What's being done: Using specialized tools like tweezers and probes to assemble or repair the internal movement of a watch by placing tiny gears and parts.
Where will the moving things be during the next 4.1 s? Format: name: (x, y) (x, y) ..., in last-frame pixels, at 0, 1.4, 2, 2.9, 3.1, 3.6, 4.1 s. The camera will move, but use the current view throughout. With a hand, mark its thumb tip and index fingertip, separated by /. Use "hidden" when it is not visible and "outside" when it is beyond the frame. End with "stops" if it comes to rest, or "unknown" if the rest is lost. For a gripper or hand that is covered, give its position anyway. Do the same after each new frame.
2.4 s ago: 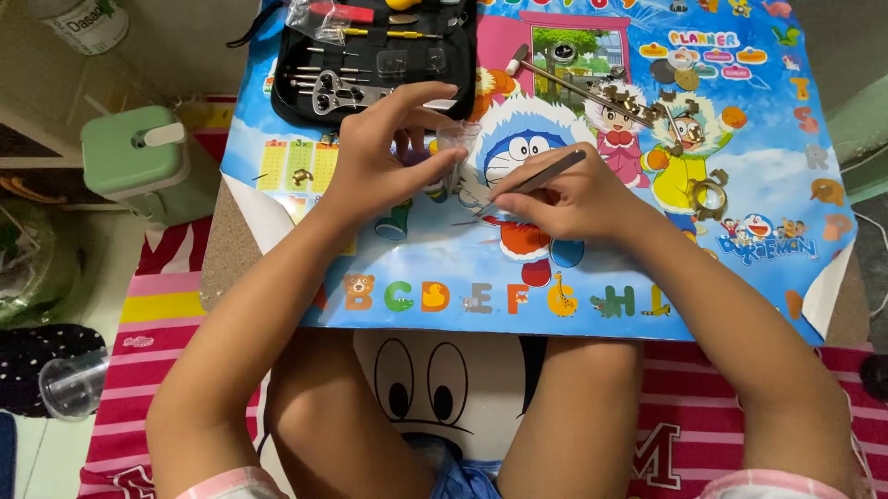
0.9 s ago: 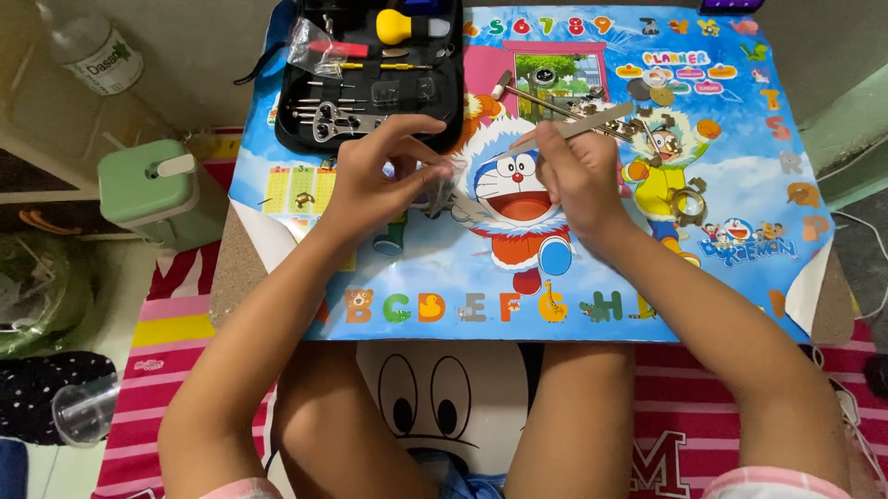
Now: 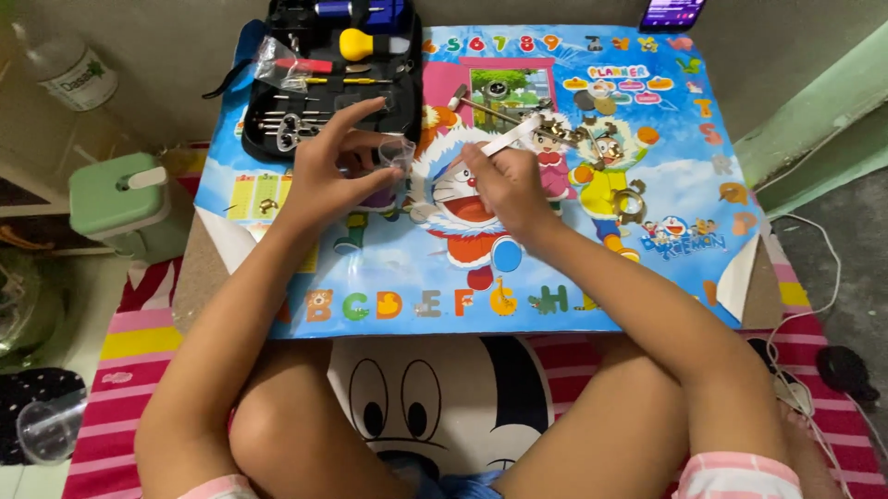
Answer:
metal tweezers: (493, 147) (471, 166) (464, 169) (471, 169) (474, 167) (458, 170) (490, 152)
small clear plastic bag: (394, 172) (407, 177) (406, 185) (411, 192) (415, 196) (435, 191) (434, 161)
left hand: (399, 172)/(380, 102) (414, 185)/(399, 161) (406, 181)/(390, 144) (419, 203)/(413, 175) (423, 206)/(416, 177) (449, 202)/(439, 179) (438, 167)/(450, 140)
right hand: (471, 148)/(488, 208) (442, 178)/(424, 168) (437, 179)/(425, 176) (446, 172)/(436, 187) (448, 175)/(437, 190) (437, 183)/(439, 206) (466, 159)/(443, 167)

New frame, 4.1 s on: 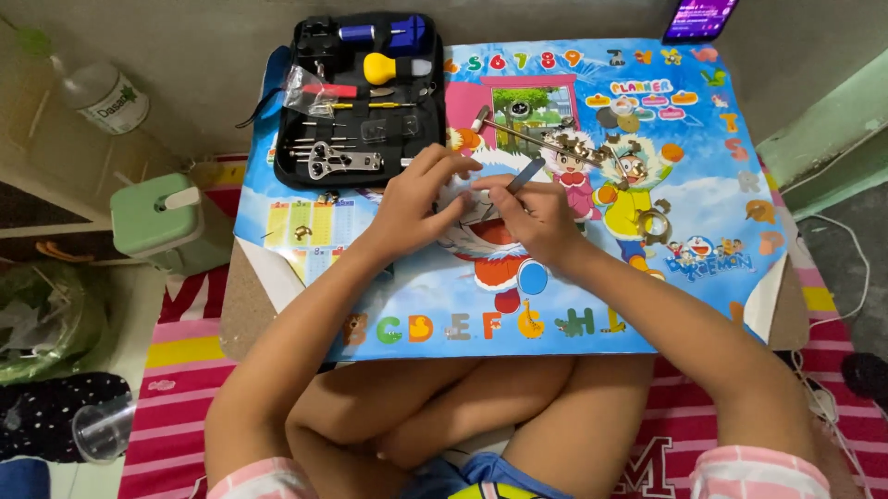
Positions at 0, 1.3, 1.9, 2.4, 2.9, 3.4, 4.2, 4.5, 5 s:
metal tweezers: (520, 180) (523, 198) (517, 190) (516, 192) (515, 194) (516, 194) (510, 193) stops
small clear plastic bag: (465, 191) (467, 201) (468, 199) (466, 197) (473, 206) (470, 209) stops
left hand: (469, 197)/(480, 170) (457, 191)/(455, 146) (456, 187)/(449, 150) (449, 178)/(453, 155) (462, 195)/(461, 172) (467, 201)/(451, 207) (467, 202)/(442, 211) (468, 201)/(451, 209) (461, 187)/(434, 209)
right hand: (497, 189)/(473, 195) (485, 203)/(507, 185) (482, 200)/(504, 183) (486, 194)/(508, 179) (487, 199)/(505, 185) (484, 200)/(503, 184) (479, 206)/(496, 189) (482, 206)/(498, 190) (478, 208)/(491, 186)

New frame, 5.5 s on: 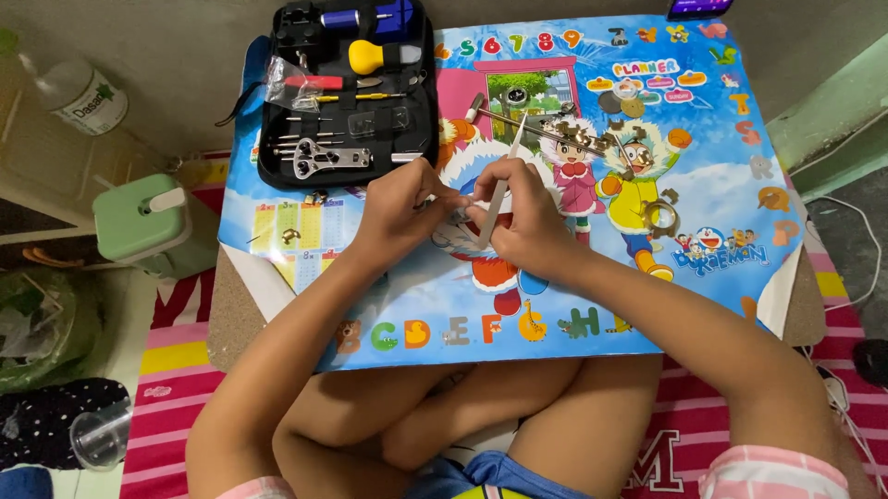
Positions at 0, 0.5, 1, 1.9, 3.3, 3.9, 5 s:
metal tweezers: (499, 190) (508, 186) (528, 171) (520, 176) (507, 194) (507, 188) (500, 191)
small clear plastic bag: (462, 212) (465, 189) (482, 175) (477, 175) (467, 188) (461, 175) (457, 196)
left hand: (460, 191)/(417, 210) (481, 211)/(455, 176) (469, 204)/(465, 192) (466, 194)/(458, 190) (472, 188)/(461, 174) (453, 178)/(454, 171) (469, 200)/(462, 189)
right hand: (472, 212)/(480, 184) (484, 185)/(502, 172) (503, 160)/(525, 154) (494, 164)/(516, 158) (472, 198)/(497, 179) (474, 192)/(503, 173) (471, 188)/(495, 181)

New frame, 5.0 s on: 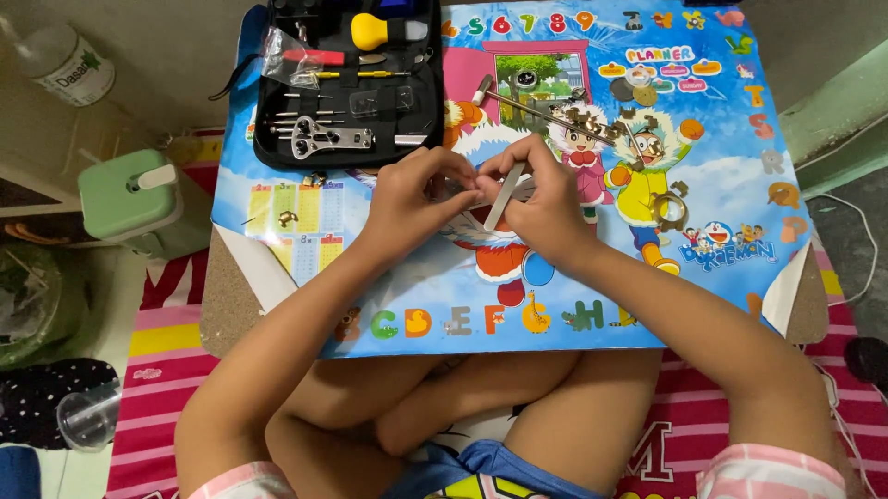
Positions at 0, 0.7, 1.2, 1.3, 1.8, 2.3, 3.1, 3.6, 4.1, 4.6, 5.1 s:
right hand: (479, 179)/(506, 173) (483, 179)/(506, 169) (481, 180)/(505, 167) (480, 180)/(505, 166) (479, 184)/(501, 168) (486, 177)/(506, 169) (486, 178)/(511, 165) (478, 183)/(510, 163) (485, 182)/(510, 163) (494, 176)/(516, 161) (491, 172)/(524, 161)

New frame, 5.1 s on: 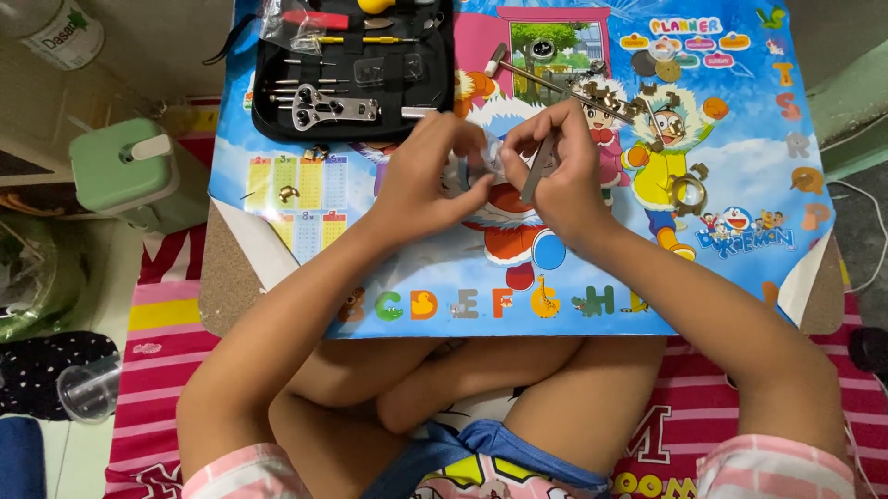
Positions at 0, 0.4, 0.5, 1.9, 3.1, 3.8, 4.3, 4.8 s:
metal tweezers: (541, 159) (538, 162) (544, 162) (574, 156) (529, 149) (513, 158) stops
small clear plastic bag: (487, 161) (480, 161) (483, 160) (499, 160) (458, 169) (449, 157) stops
bunch of tiny metal pins: hidden hidden hidden (496, 172) (455, 174) (447, 167) (456, 170) (461, 176)
left hand: (493, 173)/(485, 152) (499, 171)/(495, 132) (497, 168)/(499, 131) (492, 198)/(488, 134) (420, 170)/(427, 152) (412, 148)/(412, 125) (429, 148)/(421, 131) (432, 142)/(427, 124)
right hand: (502, 150)/(539, 138) (500, 147)/(537, 139) (506, 143)/(543, 135) (530, 142)/(566, 150) (490, 159)/(518, 137) (483, 175)/(497, 154) stops

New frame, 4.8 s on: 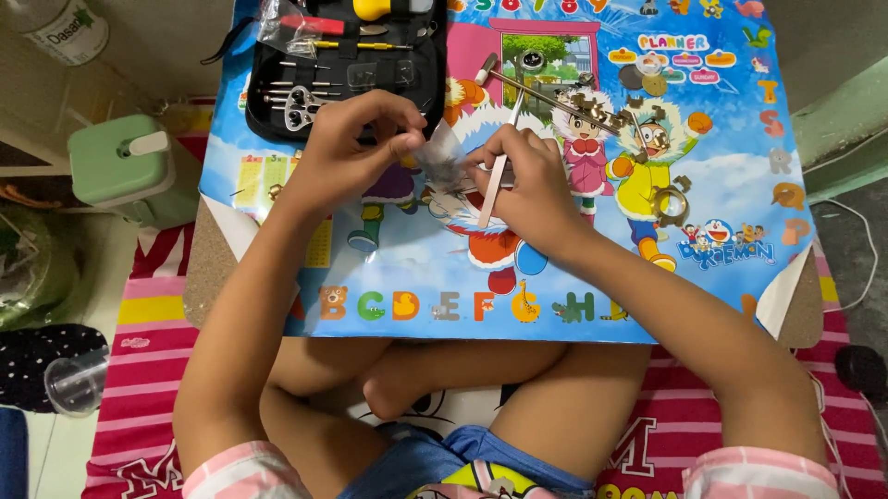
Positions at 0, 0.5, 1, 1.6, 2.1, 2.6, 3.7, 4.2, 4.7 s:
metal tweezers: (499, 165) (501, 164) (512, 160) (530, 157) (517, 163) (530, 170) (514, 169) (519, 168) (561, 157)
small clear plastic bag: (444, 157) (446, 154) (451, 151) (465, 151) (461, 175) (448, 164) (452, 164) (452, 165) (443, 156)
bunch of tiny metal pins: (445, 179) (455, 200) (468, 211) stops
left hand: (422, 145)/(418, 127) (425, 140)/(420, 124) (421, 142)/(414, 125) (464, 189)/(452, 104) (484, 190)/(475, 139) (471, 171)/(458, 139) (479, 175)/(467, 129) (478, 173)/(466, 136) (465, 160)/(453, 127)
right hand: (469, 176)/(486, 163) (470, 173)/(492, 164) (483, 158)/(499, 154) (495, 144)/(520, 139) (484, 151)/(506, 153) (490, 152)/(509, 155) (476, 163)/(494, 165) (481, 159)/(494, 162) (527, 139)/(496, 118)

